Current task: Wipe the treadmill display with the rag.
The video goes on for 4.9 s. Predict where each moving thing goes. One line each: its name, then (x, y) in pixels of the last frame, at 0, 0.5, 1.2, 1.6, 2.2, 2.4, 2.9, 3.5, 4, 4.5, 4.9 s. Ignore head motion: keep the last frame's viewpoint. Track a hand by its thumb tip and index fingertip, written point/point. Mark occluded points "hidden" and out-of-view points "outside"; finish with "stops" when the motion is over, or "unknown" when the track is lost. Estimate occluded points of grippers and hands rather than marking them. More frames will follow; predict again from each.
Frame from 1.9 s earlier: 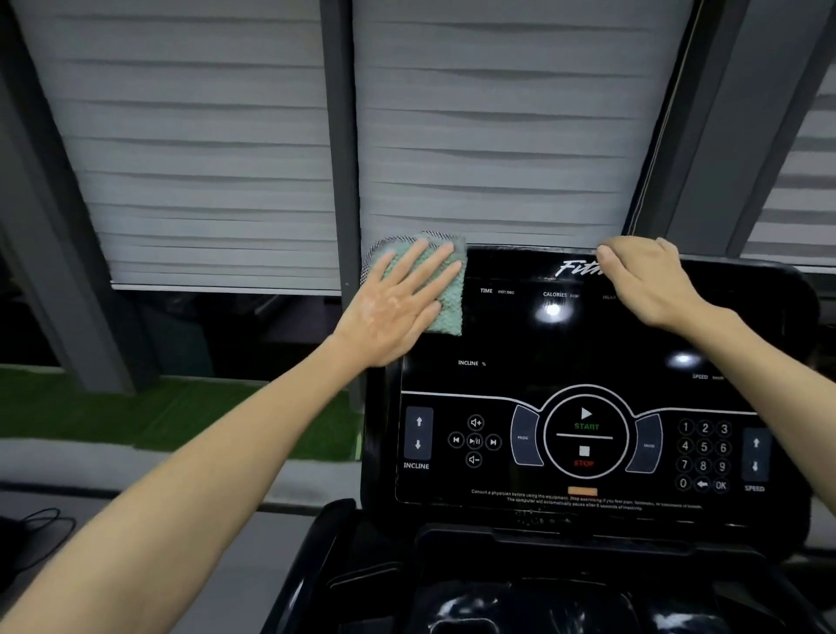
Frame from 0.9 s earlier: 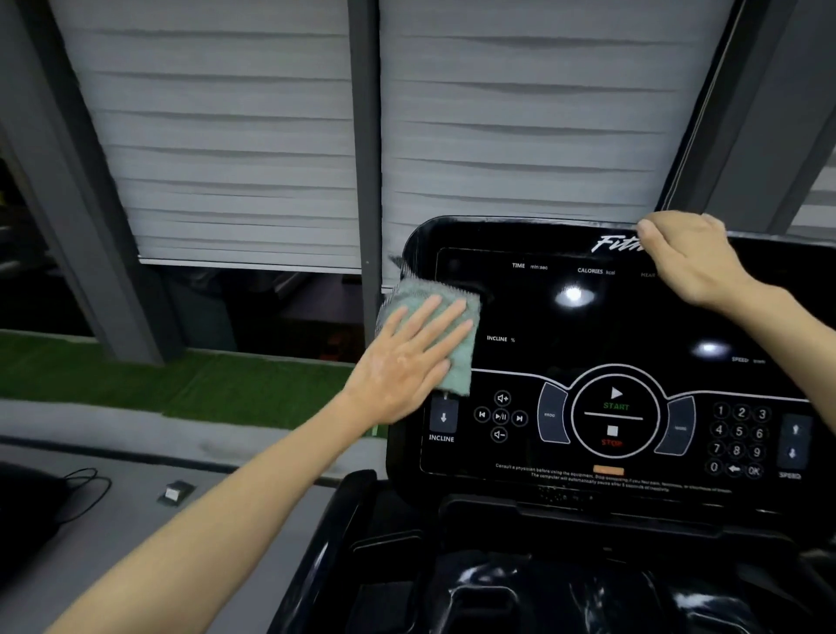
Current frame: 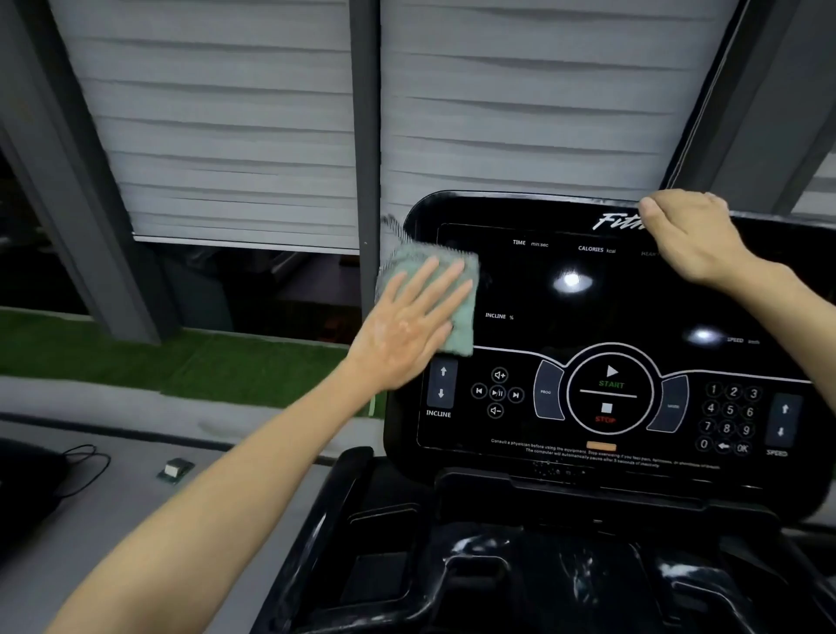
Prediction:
green cleaning rag: (430, 293) (431, 334) (422, 362) (409, 437) (436, 287) (420, 377) (415, 418) (517, 338) (553, 381) (586, 364) (562, 301)
left hand: (445, 322)/(461, 277) (447, 360)/(464, 317) (437, 385)/(443, 337) (419, 455)/(431, 415) (452, 308)/(458, 265) (439, 398)/(439, 352) (426, 439)/(441, 394) (491, 308)/(531, 310) (470, 322)/(543, 350) (514, 350)/(555, 369) (504, 290)/(525, 272)
right hand: (647, 196)/(662, 229) (647, 197)/(662, 229) (652, 196)/(656, 228) (657, 193)/(660, 231) (654, 193)/(661, 229) (650, 195)/(655, 230) (652, 195)/(656, 203) (563, 319)/(543, 294) (597, 352)/(577, 338) (641, 351)/(633, 360) (577, 307)/(563, 293)

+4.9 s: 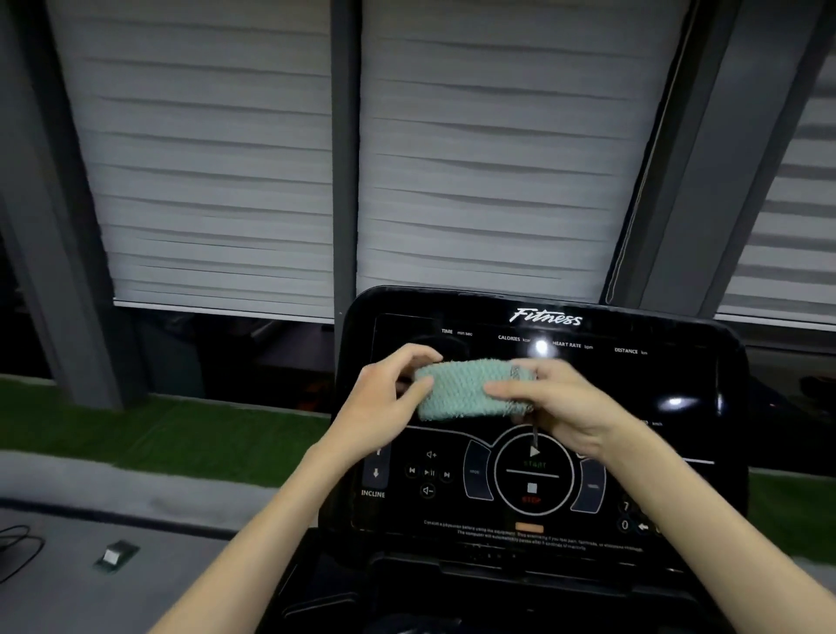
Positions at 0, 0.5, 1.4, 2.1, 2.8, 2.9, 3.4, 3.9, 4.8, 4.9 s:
green cleaning rag: (473, 388) (397, 289) (522, 316) (632, 323) (626, 319) (679, 328) (565, 324) (730, 345) (732, 608) (736, 593)
left hand: (426, 376)/(443, 361) (382, 342)/(367, 303) (383, 343)/(367, 303) (384, 345)/(362, 305) (459, 317)/(446, 277) (503, 315)/(492, 277) (517, 322)/(503, 290) (518, 322)/(500, 287) (550, 383)/(536, 339) (562, 404)/(552, 357)
right hand: (481, 396)/(475, 381) (392, 303)/(400, 290) (516, 287)/(527, 306) (622, 297)/(634, 321) (624, 296)/(628, 324) (677, 305)/(674, 326) (562, 306)/(569, 318) (743, 336)/(727, 342) (735, 588)/(744, 597) (742, 572)/(745, 586)

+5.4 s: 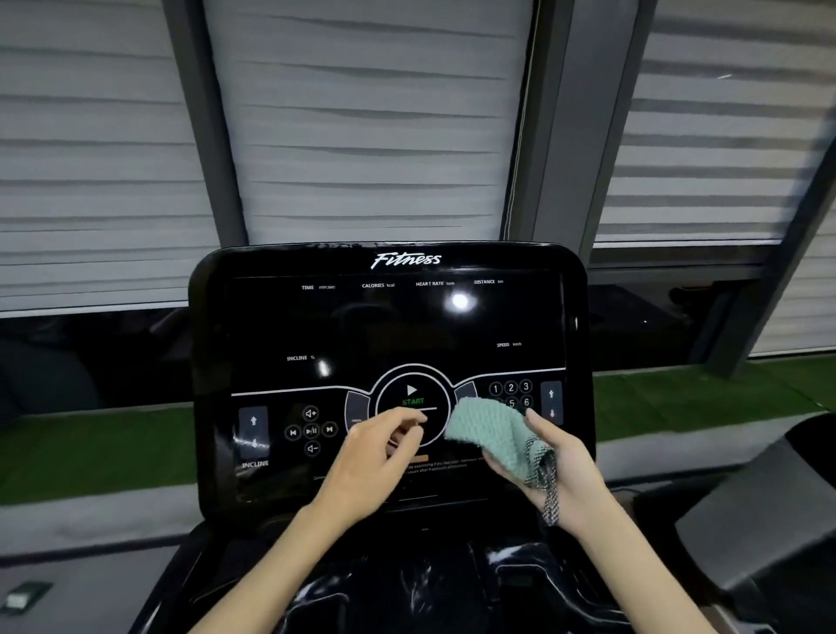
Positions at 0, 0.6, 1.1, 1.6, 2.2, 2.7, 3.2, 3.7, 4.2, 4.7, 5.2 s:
green cleaning rag: (503, 442) (420, 455) (417, 485) (536, 485) (570, 502) (571, 498) (528, 516) (456, 521) (395, 528) (357, 531) (307, 540)
left hand: (418, 426)/(429, 420) (417, 422)/(419, 415) (397, 470)/(410, 467) (365, 497)/(371, 484) (333, 539)/(320, 496) (313, 573)/(308, 512) (300, 578)/(302, 513) (298, 577)/(304, 512) (295, 580)/(302, 514) (264, 491)/(259, 439) (234, 395)/(216, 351)
right hand: (524, 411)/(492, 417) (431, 455)/(422, 438) (439, 468)/(417, 474) (533, 493)/(532, 467) (563, 506)/(568, 483) (560, 501)/(572, 482) (523, 519)/(529, 500) (452, 520)/(454, 518) (387, 526)/(392, 529) (357, 536)/(358, 528) (304, 547)/(310, 528)

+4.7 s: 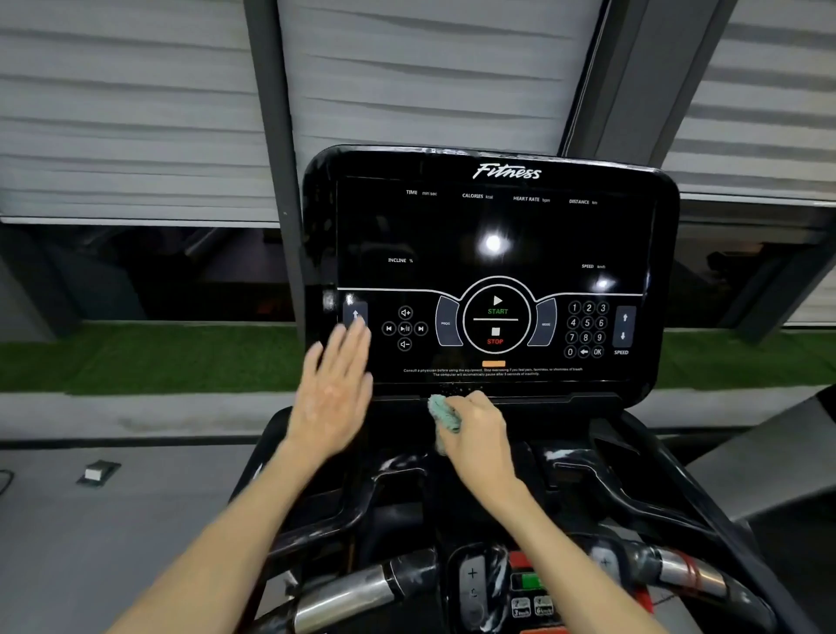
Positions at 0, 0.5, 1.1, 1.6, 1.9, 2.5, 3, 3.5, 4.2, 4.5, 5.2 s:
green cleaning rag: (443, 417) (400, 419) (417, 423) (372, 413) (488, 410) (518, 377) (402, 377) (573, 383) (467, 392) (428, 388) (387, 374)
left hand: (366, 375)/(358, 332) (337, 290)/(321, 249) stops
right hand: (443, 420)/(444, 415) (398, 424)/(402, 411) (411, 429)/(416, 419) (372, 412)/(379, 405) (487, 409)/(487, 398) (522, 385)/(509, 373) (408, 379)/(402, 365) (587, 398)/(572, 382) (480, 400)/(461, 388) (434, 383)/(412, 371) (390, 373)/(389, 351)

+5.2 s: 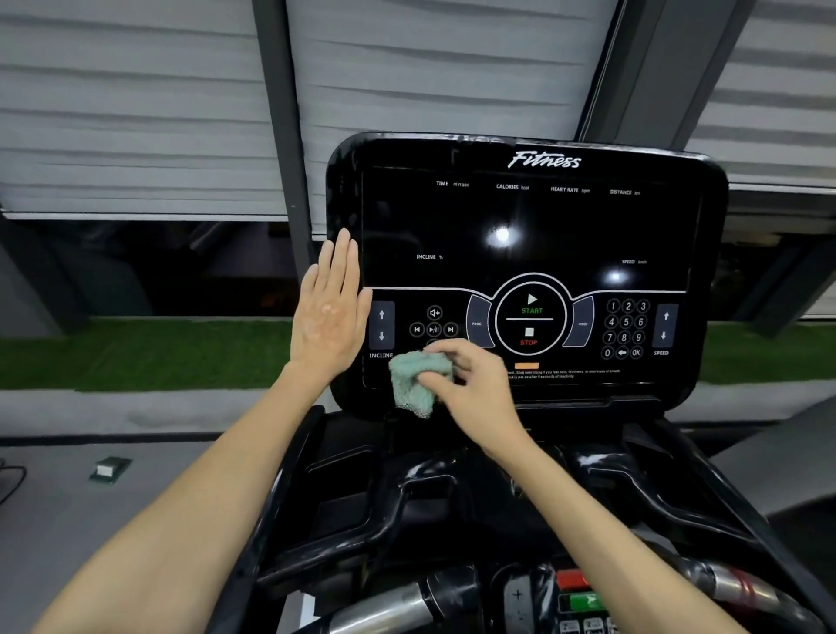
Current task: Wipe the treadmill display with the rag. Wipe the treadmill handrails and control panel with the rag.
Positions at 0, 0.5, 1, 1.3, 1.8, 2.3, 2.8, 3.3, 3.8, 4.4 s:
green cleaning rag: (419, 380) (525, 357) (586, 339) (598, 328) (604, 340) (591, 353) (574, 364) (531, 385) (460, 414) (304, 458)
left hand: (362, 286)/(343, 243) (522, 360)/(521, 305) (565, 320)/(580, 315) (564, 294)/(601, 305) (612, 386)/(606, 324) (571, 312)/(583, 319) (546, 322)/(569, 317) (508, 315)/(527, 304) (454, 437)/(441, 382) (263, 457)/(272, 439)
right hand: (422, 379)/(422, 355) (532, 348)/(536, 339) (611, 321)/(598, 305) (642, 306)/(642, 275) (652, 303)/(645, 292) (618, 340)/(607, 331) (652, 313)/(585, 328) (549, 384)/(540, 336) (474, 432)/(448, 373) (299, 473)/(310, 437)

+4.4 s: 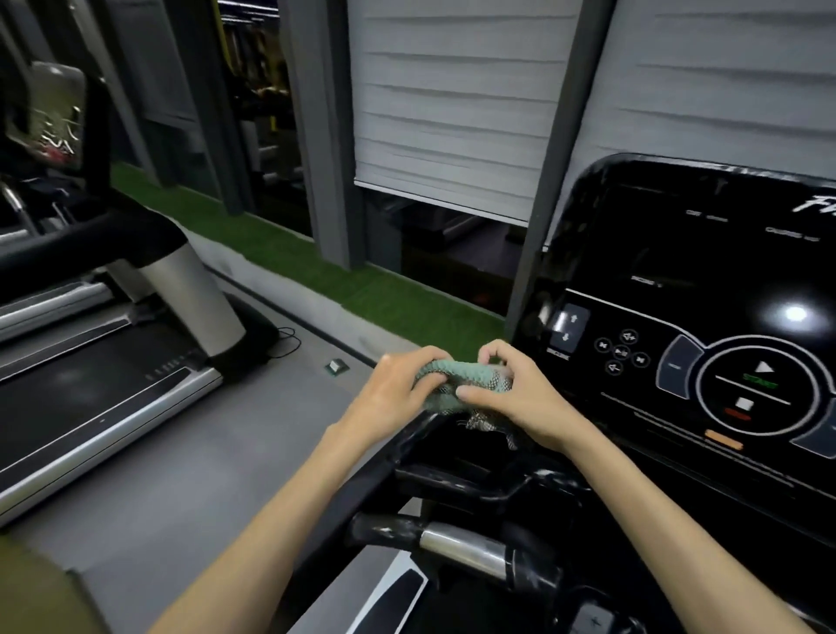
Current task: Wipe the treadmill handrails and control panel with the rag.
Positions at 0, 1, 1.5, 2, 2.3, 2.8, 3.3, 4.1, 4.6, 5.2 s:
green cleaning rag: (466, 388) (456, 404) (451, 376) (454, 407) (454, 405) (420, 421) (398, 440) (391, 444) (416, 423) (376, 467)
left hand: (441, 373)/(451, 365) (385, 469)/(386, 446) (362, 478)/(364, 455) (361, 486)/(367, 458) (359, 485)/(365, 456) (359, 484)/(361, 457) (362, 481)/(363, 458) (359, 479)/(362, 456) (362, 482)/(357, 452) (359, 486)/(352, 454)
right hand: (459, 393)/(477, 375) (455, 395)/(446, 392) (471, 375)/(453, 372) (441, 406)/(447, 387) (443, 402)/(445, 386) (420, 421)/(410, 408) (399, 452)/(387, 431) (388, 450)/(379, 436) (402, 431)/(401, 412) (372, 480)/(361, 449)

